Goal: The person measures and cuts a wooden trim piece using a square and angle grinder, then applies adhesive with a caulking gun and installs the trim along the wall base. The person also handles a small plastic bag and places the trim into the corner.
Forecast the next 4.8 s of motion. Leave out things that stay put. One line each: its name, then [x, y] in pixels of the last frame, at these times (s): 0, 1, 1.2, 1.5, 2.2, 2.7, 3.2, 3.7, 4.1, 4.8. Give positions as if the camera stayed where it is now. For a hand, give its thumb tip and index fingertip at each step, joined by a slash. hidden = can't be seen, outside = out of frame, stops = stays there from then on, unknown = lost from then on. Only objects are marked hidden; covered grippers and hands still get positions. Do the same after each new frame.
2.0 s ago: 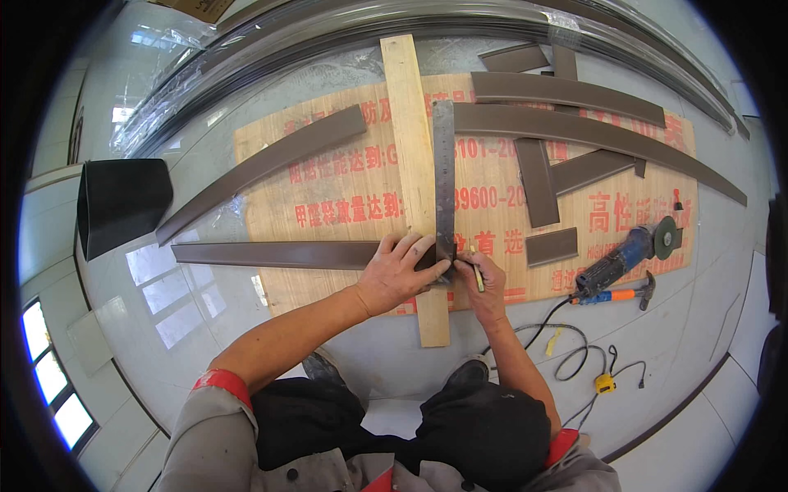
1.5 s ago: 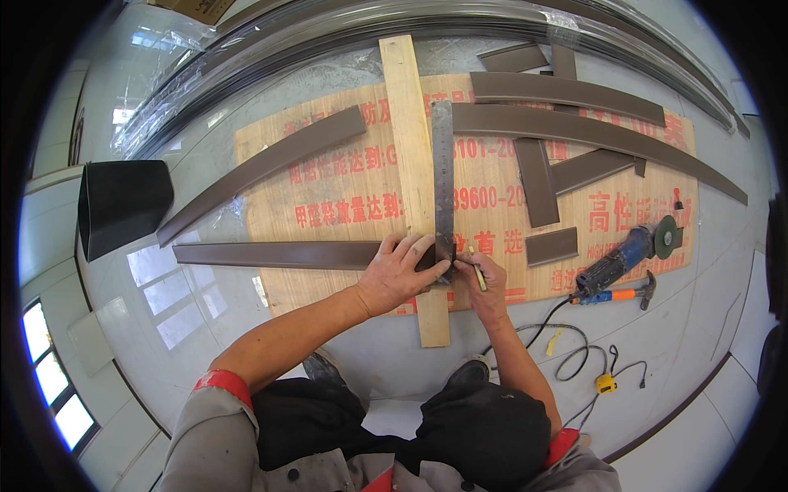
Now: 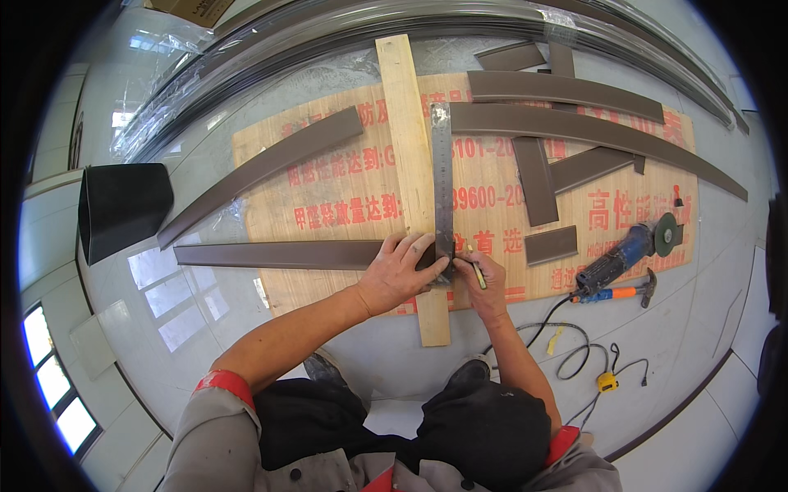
brown wooden trim piece: [313, 255] [312, 254] [311, 254] [311, 254] [301, 260] [298, 260] stops
yellow-green pencil: [478, 273] [475, 268] [474, 268] [474, 268] [487, 270] [468, 249] [465, 266] [464, 278] [463, 245] [462, 244]
left hand: [422, 290]/[449, 260] [425, 285]/[445, 255] [424, 284]/[446, 255] [425, 284]/[446, 255] [429, 277]/[445, 248] [430, 273]/[444, 246] stops
right hand: [458, 263]/[458, 258] [457, 259]/[457, 253] [457, 259]/[458, 255] [457, 258]/[458, 253] [482, 258]/[480, 246] [464, 248]/[466, 239] [458, 259]/[461, 249] [460, 274]/[461, 264] [458, 246]/[460, 235] [456, 246]/[459, 234]

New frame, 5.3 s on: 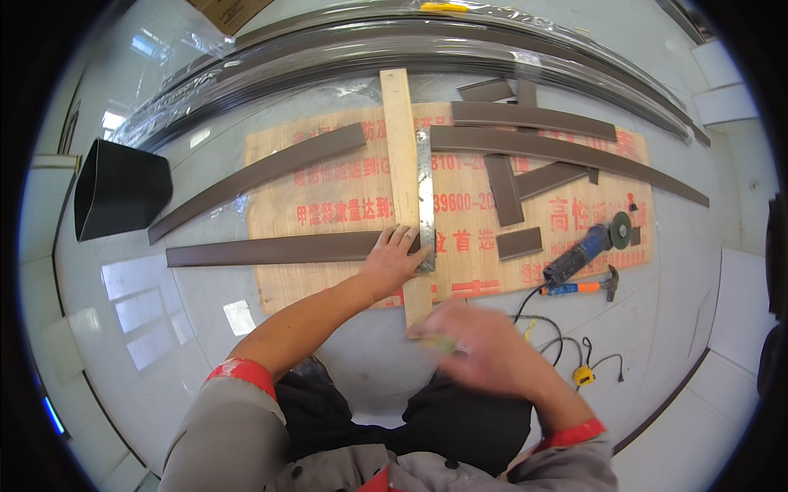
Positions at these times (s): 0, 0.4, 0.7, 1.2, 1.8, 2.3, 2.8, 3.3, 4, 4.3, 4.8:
brown wooden trim piece: [299, 248] [298, 252] [298, 252] [310, 263] [309, 267] [322, 264] [326, 279] [302, 286] [302, 286] [303, 274] [311, 260]
metal try square: [426, 205] [409, 200] [370, 174] stops
blue angle grinder: [587, 250] [587, 250] [587, 250] [587, 250] [587, 250] [587, 250] [582, 241] [533, 243] [594, 275] [546, 265] [432, 264]
left hand: [413, 271]/[428, 248] [376, 246]/[381, 241] [312, 249]/[318, 222] [316, 275]/[323, 242] [332, 266]/[335, 242] [336, 281]/[342, 258] [374, 295]/[384, 260] [475, 310]/[499, 274] [501, 343]/[527, 282] [369, 274]/[380, 227] [356, 266]/[385, 230]
right hand: [426, 358]/[424, 339] [363, 491]/[358, 481] outside [338, 478]/[339, 468] outside [416, 417]/[413, 386] [571, 232]/[571, 238] [529, 238]/[509, 228] [579, 283]/[564, 252] [519, 287]/[517, 250] [418, 285]/[424, 264]

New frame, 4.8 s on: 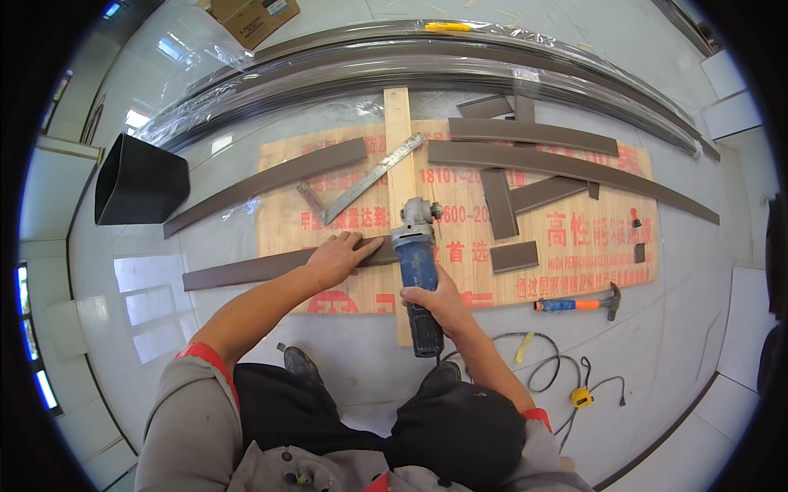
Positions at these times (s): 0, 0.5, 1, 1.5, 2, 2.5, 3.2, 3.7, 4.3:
brown wooden trim piece: [308, 262] [305, 253] [300, 253] stops
blue angle grinder: [419, 271] [411, 263] [406, 260] [406, 259] [406, 259] [404, 260] [404, 260] [405, 264] [405, 269]
right hand: [405, 291]/[414, 272] [396, 278]/[404, 270] [394, 272]/[401, 266] [395, 271]/[401, 266] [395, 272]/[401, 266] [394, 271]/[401, 267] [395, 273]/[402, 269] [395, 276]/[402, 271] [395, 282]/[403, 275]

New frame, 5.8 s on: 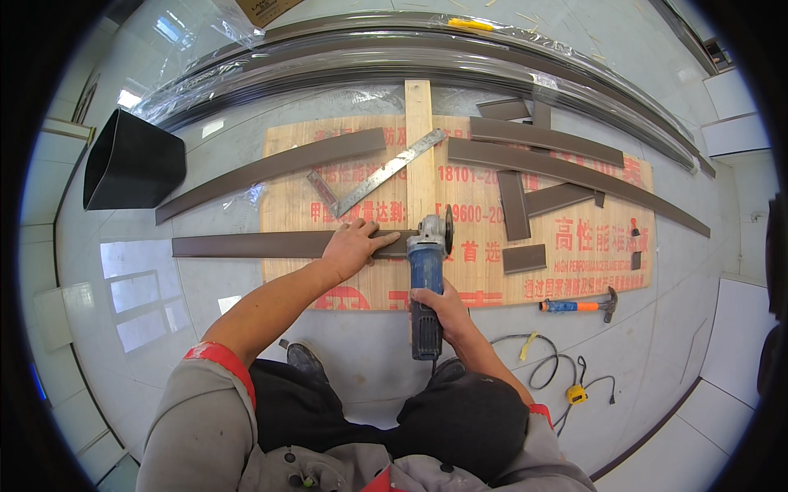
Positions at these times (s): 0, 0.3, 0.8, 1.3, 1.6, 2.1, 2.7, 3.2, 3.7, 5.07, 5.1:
brown wooden trim piece: [308, 244] [308, 244] [308, 244] [309, 245] [310, 245] [312, 245] [312, 245] [314, 246] [318, 243] [262, 266] [259, 275]
blue angle grinder: [426, 278] [427, 281] [426, 284] [427, 289] [444, 293] [519, 288] [538, 290] [586, 244] [594, 254] stops
right hand: [414, 292]/[418, 286] [414, 295]/[418, 288] [413, 299]/[417, 291] [414, 305]/[417, 297] [433, 307]/[433, 300] [511, 289]/[491, 286] [524, 283]/[512, 281] [571, 247]/[588, 259] [464, 365]/[470, 365] [450, 396]/[466, 383] [450, 396]/[466, 383]

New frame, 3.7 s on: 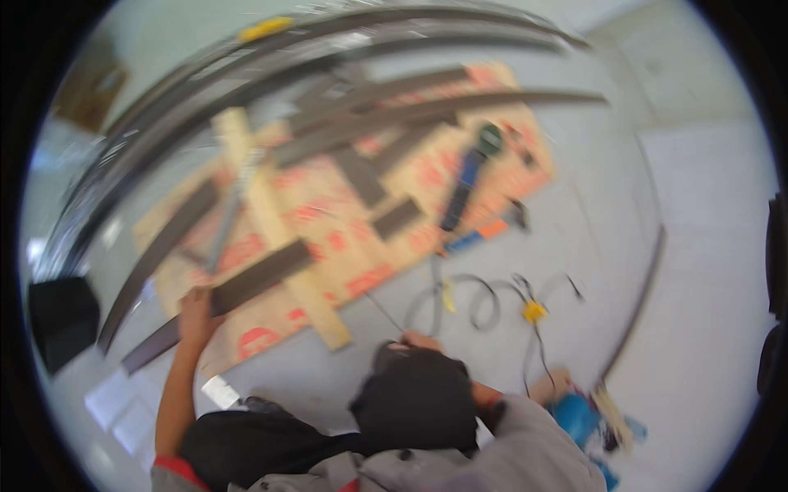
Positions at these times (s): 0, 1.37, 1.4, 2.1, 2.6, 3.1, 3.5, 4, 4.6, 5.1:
brown wooden trim piece: [219, 300] [167, 353] [168, 362] outside outside hidden hidden [676, 148] outside outside
yellow tape measure: [533, 312] hidden hidden [406, 361] outside [698, 422] [749, 336] [754, 214] [708, 80] [671, 27]
left hand: [221, 321]/[210, 288] [177, 424]/[130, 382] [178, 429]/[131, 387] outside/[224, 471] outside unknown
right hand: [399, 345]/[407, 342] [413, 374]/[422, 355] [413, 374]/[422, 355] [395, 379]/[409, 357] outside outside [729, 337]/[718, 332] [740, 217]/[731, 219] [699, 149]/[695, 156] [664, 29]/[662, 34]

